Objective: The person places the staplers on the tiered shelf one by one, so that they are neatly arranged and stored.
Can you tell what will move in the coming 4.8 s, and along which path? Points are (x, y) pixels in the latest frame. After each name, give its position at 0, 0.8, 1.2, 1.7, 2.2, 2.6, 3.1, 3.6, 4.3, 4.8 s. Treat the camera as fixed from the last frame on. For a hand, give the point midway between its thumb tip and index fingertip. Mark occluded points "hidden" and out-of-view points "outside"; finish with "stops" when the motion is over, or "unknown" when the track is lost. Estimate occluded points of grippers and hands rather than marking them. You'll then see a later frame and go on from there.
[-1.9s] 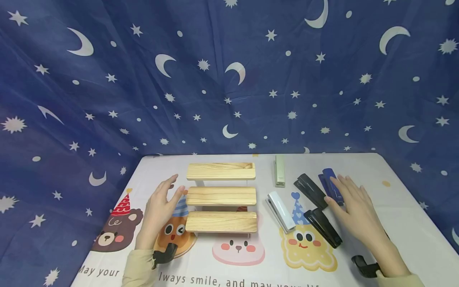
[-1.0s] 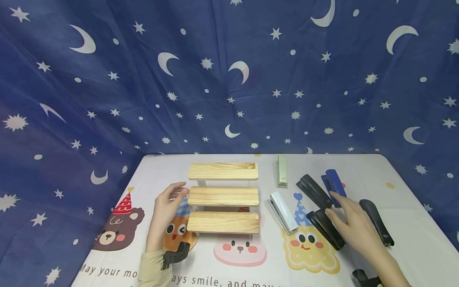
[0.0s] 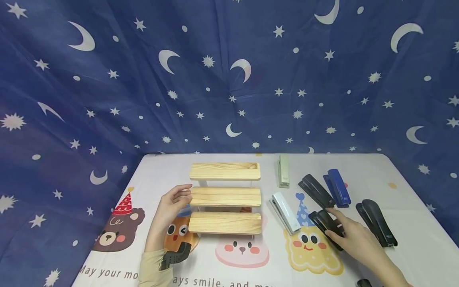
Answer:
black stapler: (326, 226) (326, 227) (326, 226) (325, 217) (321, 205) (314, 194) (302, 179) (282, 168) (245, 158) (222, 155)
right hand: (326, 221) (329, 227) (330, 225) (329, 216) (325, 203) (319, 193) (307, 180) (286, 170) (249, 159) (225, 154)

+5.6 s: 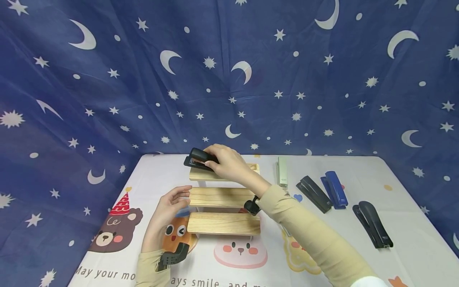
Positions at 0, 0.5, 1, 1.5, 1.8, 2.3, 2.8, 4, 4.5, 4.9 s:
right hand: (203, 159) (201, 162) (200, 164) (203, 163) (207, 162) (221, 162) (247, 167) (311, 185) (317, 189) (317, 189)

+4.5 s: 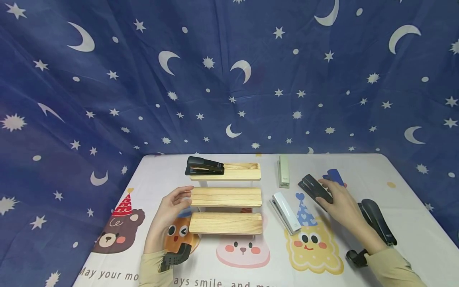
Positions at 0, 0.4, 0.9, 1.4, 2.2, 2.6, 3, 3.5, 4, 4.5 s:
glossy black stapler: (315, 190) (315, 190) (314, 190) (314, 190) (312, 187) (309, 185) (307, 181) (304, 176) (296, 170) (286, 165)
right hand: (318, 188) (319, 188) (316, 187) (316, 188) (314, 185) (311, 183) (309, 179) (306, 175) (298, 168) (290, 165)

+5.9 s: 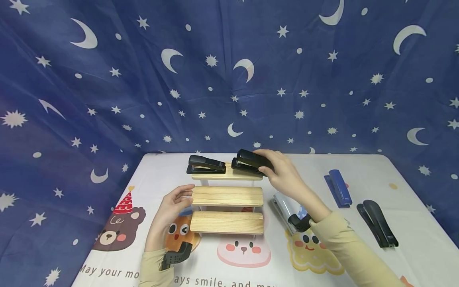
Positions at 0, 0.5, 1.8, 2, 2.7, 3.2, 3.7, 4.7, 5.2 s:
right hand: (255, 159) (250, 160) (247, 161) (251, 161) (277, 168) (298, 179) (325, 182) (370, 192) (383, 201)

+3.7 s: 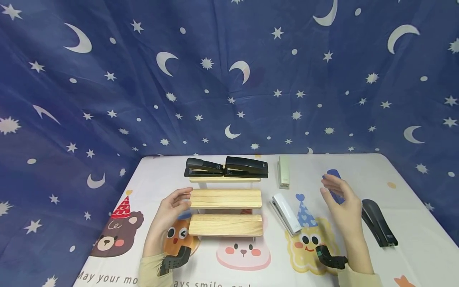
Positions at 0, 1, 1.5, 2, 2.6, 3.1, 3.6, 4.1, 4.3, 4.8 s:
rounded matte black stapler: (379, 222) (379, 222) (379, 222) (375, 222) (375, 222) (374, 222) (371, 219) (364, 213) (364, 212) (362, 207)
right hand: (323, 182) (368, 191) (381, 200) (376, 206) (377, 210) (378, 211) (374, 209) (363, 205) (365, 203) (362, 199)

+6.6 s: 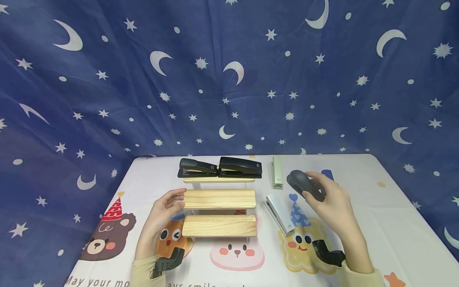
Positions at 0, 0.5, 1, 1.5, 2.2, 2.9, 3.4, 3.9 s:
rounded matte black stapler: (306, 187) (289, 183) (270, 185) (247, 189) (217, 193) (198, 192) (194, 193) (190, 195)
right hand: (306, 184) (289, 180) (269, 182) (244, 186) (215, 191) (196, 189) (190, 189) (187, 191)

